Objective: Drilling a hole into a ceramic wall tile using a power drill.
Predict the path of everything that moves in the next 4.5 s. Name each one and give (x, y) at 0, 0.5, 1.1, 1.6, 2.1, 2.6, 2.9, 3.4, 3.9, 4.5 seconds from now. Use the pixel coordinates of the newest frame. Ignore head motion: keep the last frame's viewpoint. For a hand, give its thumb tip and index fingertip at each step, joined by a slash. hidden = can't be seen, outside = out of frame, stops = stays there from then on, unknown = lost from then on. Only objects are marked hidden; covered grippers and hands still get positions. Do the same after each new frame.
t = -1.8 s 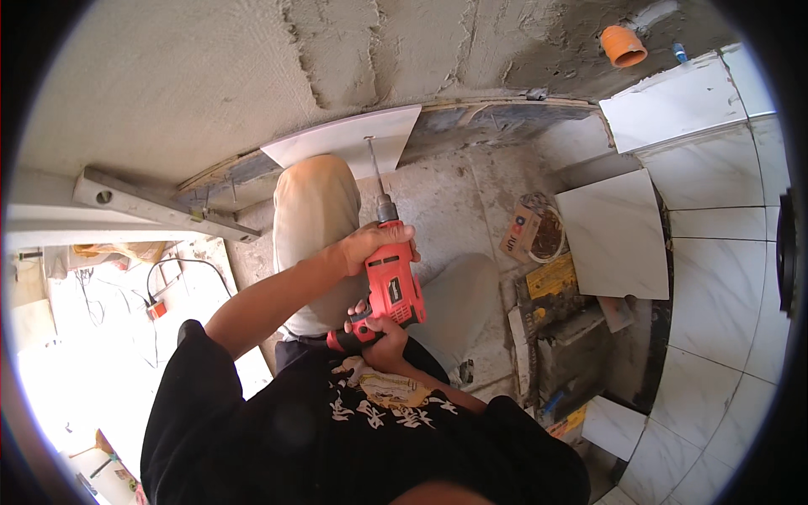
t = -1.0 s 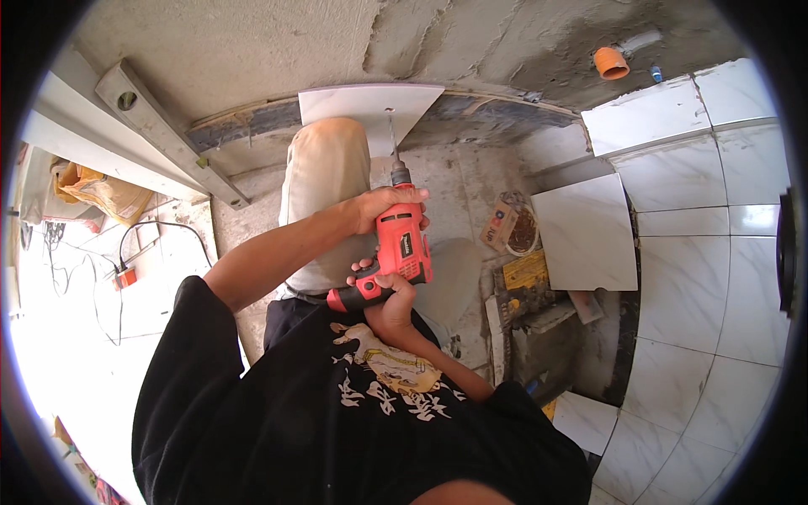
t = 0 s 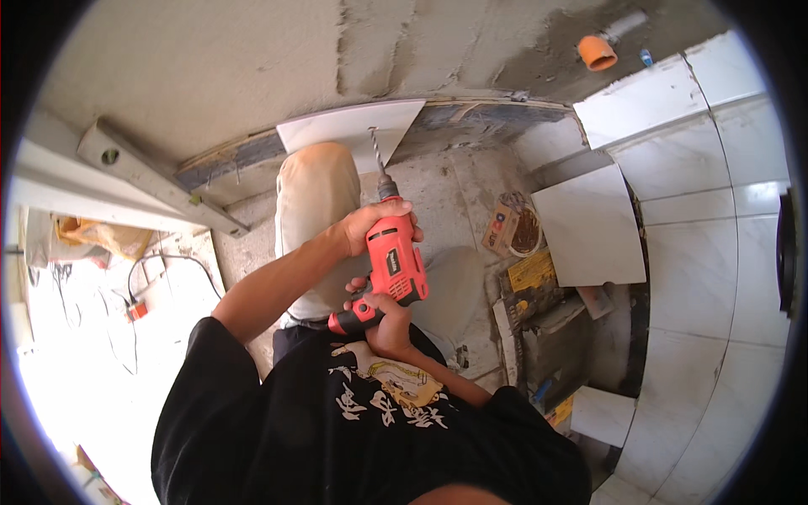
left hand: (410, 205)/(413, 223) (391, 205)/(403, 221) (406, 215)/(410, 227) (406, 216)/(409, 227) (402, 224)/(405, 233) (399, 228)/(404, 236) stops
right hand: (371, 297)/(368, 274) (359, 297)/(362, 293) (374, 308)/(373, 282) (372, 308)/(367, 286) (368, 312)/(364, 297) (369, 315)/(364, 299) (367, 315)/(363, 301) (362, 313)/(362, 299) stops

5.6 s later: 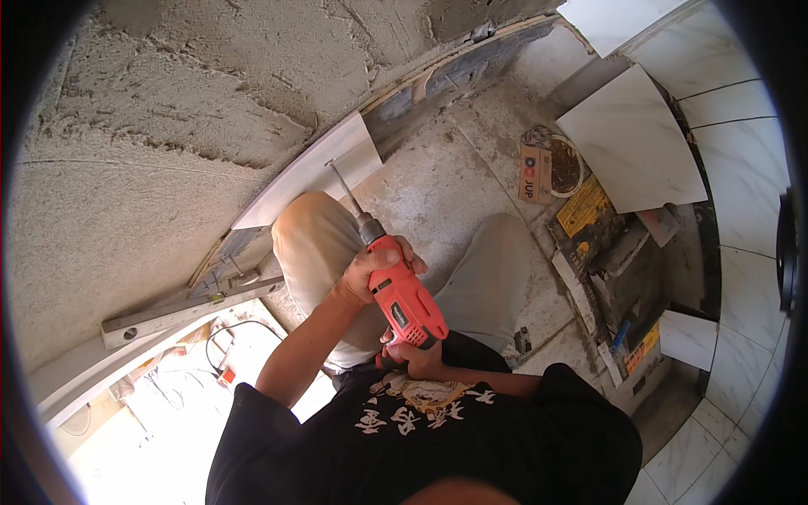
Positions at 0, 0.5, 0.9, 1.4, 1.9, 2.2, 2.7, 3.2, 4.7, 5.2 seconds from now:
red power drill: (400, 297) (400, 297) (400, 295) (402, 295) (403, 295) (400, 295) (400, 297) (400, 298) (414, 287) (419, 290)
left hand: (390, 255)/(407, 256) (391, 254)/(407, 254) (392, 253)/(408, 252) (394, 254)/(408, 253) (396, 253)/(409, 253) (390, 252)/(406, 252) (389, 255)/(406, 256) (389, 255)/(407, 256) (411, 237)/(420, 238) (412, 250)/(429, 244)
right hand: (398, 347)/(391, 334) (394, 345)/(393, 332) (398, 347)/(392, 332) (396, 344)/(393, 332) (402, 346)/(395, 329) (393, 346)/(393, 333) (393, 346)/(393, 333) (393, 348)/(394, 334) (412, 332)/(398, 304) (417, 336)/(410, 305)

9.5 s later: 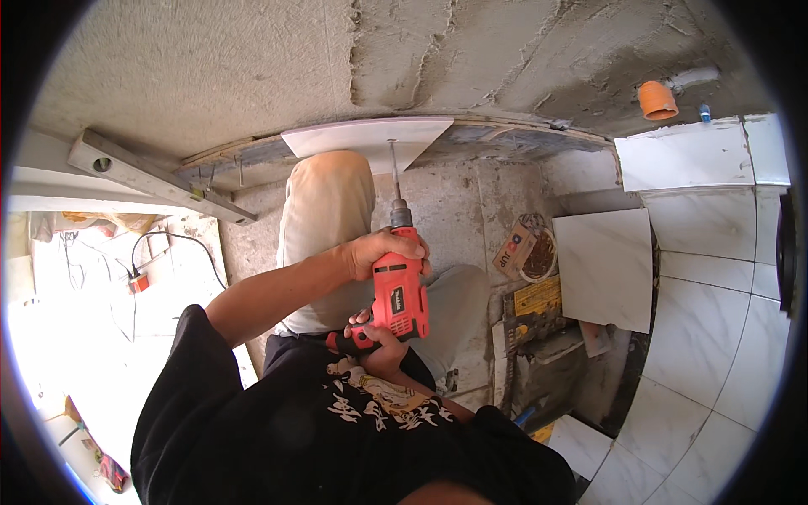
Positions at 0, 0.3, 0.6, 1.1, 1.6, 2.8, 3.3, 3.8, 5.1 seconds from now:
left hand: (419, 253)/(426, 254) (423, 252)/(426, 253) (423, 251)/(424, 253) (414, 247)/(419, 252) (404, 246)/(415, 249) stops
right hand: (371, 330)/(371, 309) (374, 328)/(373, 302) (373, 327)/(369, 301) (366, 323)/(367, 303) (357, 322)/(363, 315) stops

